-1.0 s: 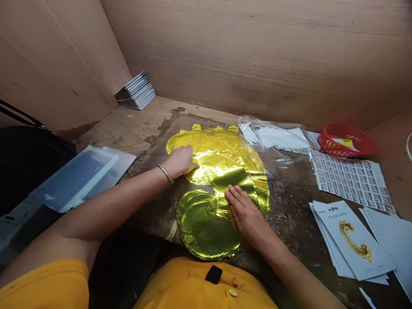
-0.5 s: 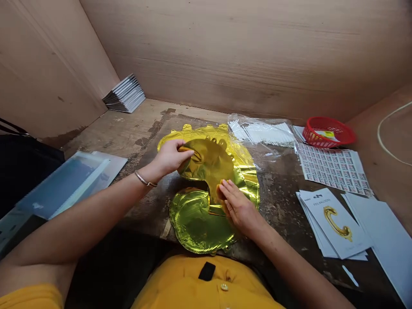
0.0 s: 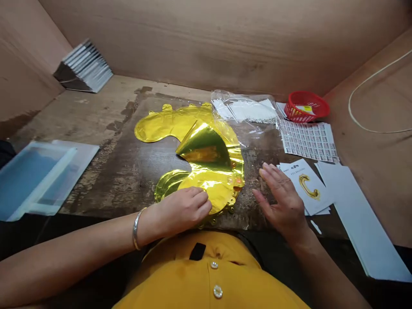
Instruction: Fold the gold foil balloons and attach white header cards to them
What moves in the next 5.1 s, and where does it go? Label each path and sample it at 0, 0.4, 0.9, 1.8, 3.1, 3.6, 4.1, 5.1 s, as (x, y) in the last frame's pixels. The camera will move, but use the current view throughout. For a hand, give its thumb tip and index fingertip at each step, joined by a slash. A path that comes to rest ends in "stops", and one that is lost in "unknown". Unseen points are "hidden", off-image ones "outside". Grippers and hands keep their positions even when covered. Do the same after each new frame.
gold foil C balloon: (207, 167) (206, 177) (202, 161) (201, 159) (205, 168) (203, 181) (201, 172) (206, 172)
left hand: (207, 208)/(202, 210) (201, 215)/(200, 220) (187, 180)/(182, 153) (201, 177)/(204, 162) (202, 188)/(200, 187) (185, 193)/(187, 193) (185, 180)/(186, 180) (199, 190)/(199, 191)
right hand: (255, 190)/(260, 170) (230, 209)/(219, 193) (224, 170)/(230, 179) (209, 179)/(207, 160) (220, 192)/(210, 184) (218, 200)/(210, 191) (214, 178)/(217, 185) (212, 191)/(206, 184)

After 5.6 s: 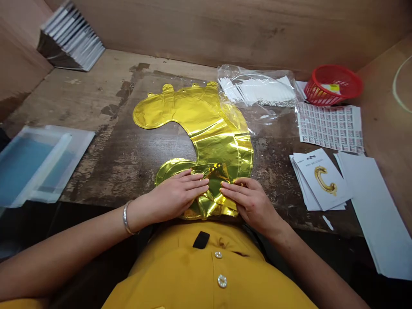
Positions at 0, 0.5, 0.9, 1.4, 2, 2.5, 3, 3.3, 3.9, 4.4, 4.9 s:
gold foil C balloon: (214, 189) (213, 183) (212, 176) (216, 172) (212, 177) (397, 189) (394, 202) (391, 203) (260, 169) (214, 176) hidden
white header card with gold C: (324, 179) (324, 179) (324, 179) (324, 179) (324, 179) (332, 181) (331, 184) (330, 183) (214, 150) (208, 154) (209, 169)
left hand: (191, 195)/(209, 188) (197, 190)/(204, 190) (197, 183)/(197, 172) (204, 188)/(214, 183) (197, 186)/(210, 178) (300, 190)/(330, 164) (313, 183)/(311, 171) (307, 173)/(313, 175) (197, 145)/(201, 145) (184, 162)/(197, 150) (195, 163)/(199, 160)
right hand: (234, 194)/(219, 189) (233, 192)/(223, 189) (226, 181)/(229, 190) (228, 178)/(232, 180) (224, 180)/(215, 179) (396, 203)/(386, 199) (384, 213)/(378, 207) (381, 212)/(379, 206) (286, 177)/(281, 169) (219, 169)/(222, 165) (222, 176)/(224, 180)

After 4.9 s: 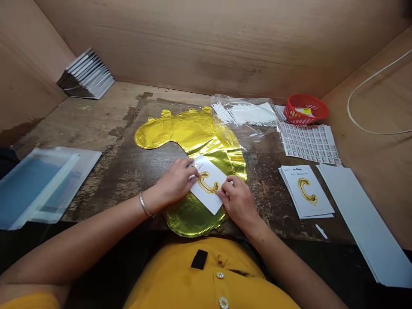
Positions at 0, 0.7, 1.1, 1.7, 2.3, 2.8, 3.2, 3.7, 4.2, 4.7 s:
white header card with gold C: (209, 184) (225, 186) (193, 181) (221, 164) (217, 169) (258, 185) (244, 192) (234, 194) (246, 175) (218, 179)
clear plastic sleeve: hidden hidden hidden hidden outside (196, 175) (193, 176) (191, 177) (199, 167) (208, 175)
left hand: (195, 178)/(198, 175) (207, 176)/(204, 173) (189, 181)/(186, 172) (104, 169)/(109, 167) outside (205, 183)/(208, 185) (206, 186)/(209, 179) (208, 193)/(217, 175) (189, 165)/(188, 156) (217, 180)/(214, 175)
right hand: (220, 190)/(222, 194) (233, 191)/(225, 180) (224, 184)/(222, 161) (223, 172)/(221, 175) (221, 170)/(221, 172) (274, 183)/(271, 181) (254, 193)/(248, 192) (244, 194)/(238, 193) (256, 183)/(245, 177) (237, 200)/(236, 208)

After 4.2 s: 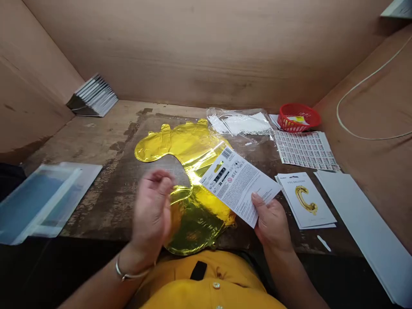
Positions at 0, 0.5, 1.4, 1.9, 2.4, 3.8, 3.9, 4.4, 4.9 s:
white header card with gold C: (239, 185) (211, 190) (210, 197) (206, 183) (204, 183) stops
clear plastic sleeve: (190, 179) (202, 185) (211, 198) (206, 183) (204, 185) stops
left hand: (180, 178)/(180, 168) (209, 191)/(209, 185) (205, 190)/(206, 180) (214, 211)/(210, 185) (209, 208)/(211, 186) (205, 210)/(209, 173) (205, 210)/(209, 173) (200, 209)/(206, 190) (186, 221)/(198, 213)
right hand: (249, 192)/(240, 187) (230, 211)/(230, 218) (234, 202)/(238, 197) (237, 147)/(234, 150) (239, 136)/(238, 135) (225, 199)/(230, 204) (224, 199)/(228, 203) (222, 210)/(214, 206) (200, 222)/(197, 220)

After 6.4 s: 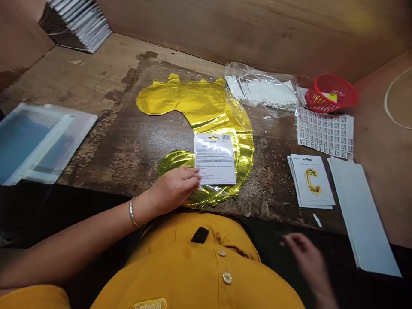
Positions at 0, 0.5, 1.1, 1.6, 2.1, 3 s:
white header card with gold C: (214, 159) (215, 158) (217, 160) (214, 157) (225, 153) (165, 114)
clear plastic sleeve: (214, 160) (214, 160) (217, 161) (214, 158) (225, 153) (165, 114)
left hand: (197, 185)/(199, 188) (209, 185)/(207, 185) (207, 186)/(207, 187) (201, 176)/(198, 178) (206, 159)/(202, 133) (147, 123)/(153, 97)

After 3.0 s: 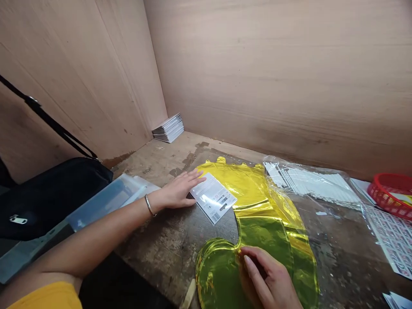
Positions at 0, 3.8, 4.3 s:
gold foil C balloon: (265, 219) (289, 256) (271, 246)
left hand: (196, 202)/(206, 182) outside outside/(220, 307)
right hand: (245, 257)/(238, 253) outside/(265, 301) outside/(266, 288)

